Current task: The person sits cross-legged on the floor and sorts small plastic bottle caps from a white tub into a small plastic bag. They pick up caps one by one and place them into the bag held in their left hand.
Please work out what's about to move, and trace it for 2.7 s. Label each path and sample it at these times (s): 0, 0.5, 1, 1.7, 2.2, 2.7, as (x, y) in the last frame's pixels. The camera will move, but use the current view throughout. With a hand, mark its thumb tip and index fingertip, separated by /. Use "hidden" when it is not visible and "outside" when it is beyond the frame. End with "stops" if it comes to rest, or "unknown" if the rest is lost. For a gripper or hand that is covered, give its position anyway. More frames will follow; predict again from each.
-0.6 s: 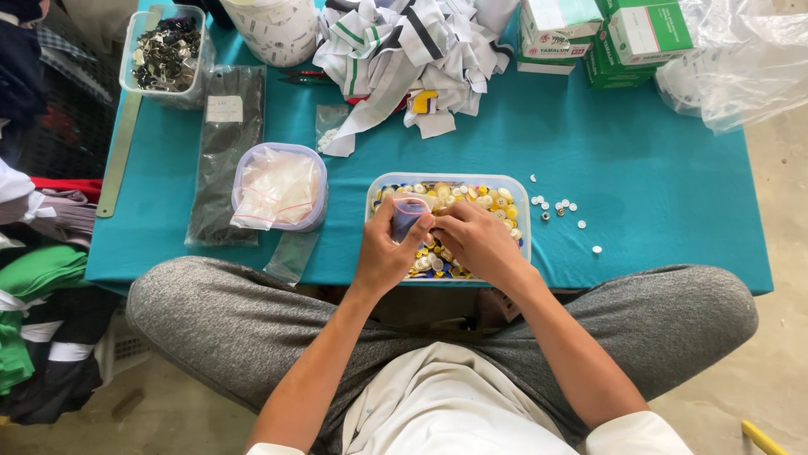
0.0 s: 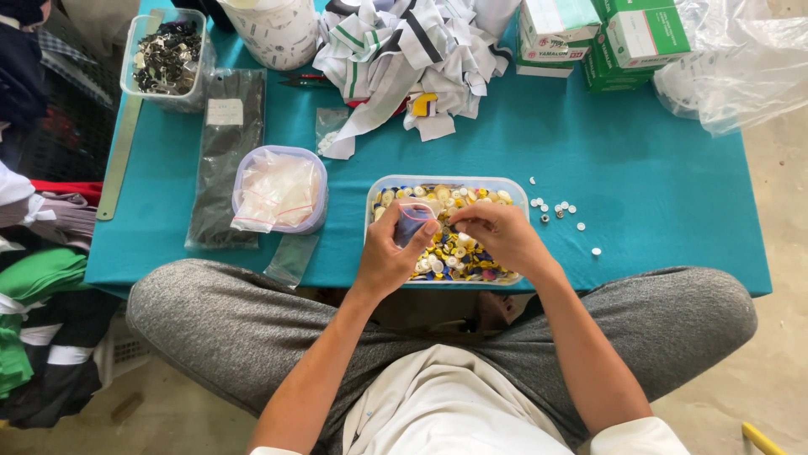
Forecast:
small clear zip bag with blue pieces: (412, 222) (419, 227) (434, 244) (427, 225) (432, 228) (426, 234)
left hand: (435, 222)/(428, 213) (449, 231)/(434, 215) (463, 253)/(450, 234) (448, 233)/(436, 220) (454, 239)/(441, 218) (451, 237)/(441, 233)
right hand: (462, 227)/(453, 220) (471, 221)/(467, 206) (457, 236)/(450, 223) (456, 245)/(446, 233) (460, 236)/(454, 221) (473, 241)/(456, 230)

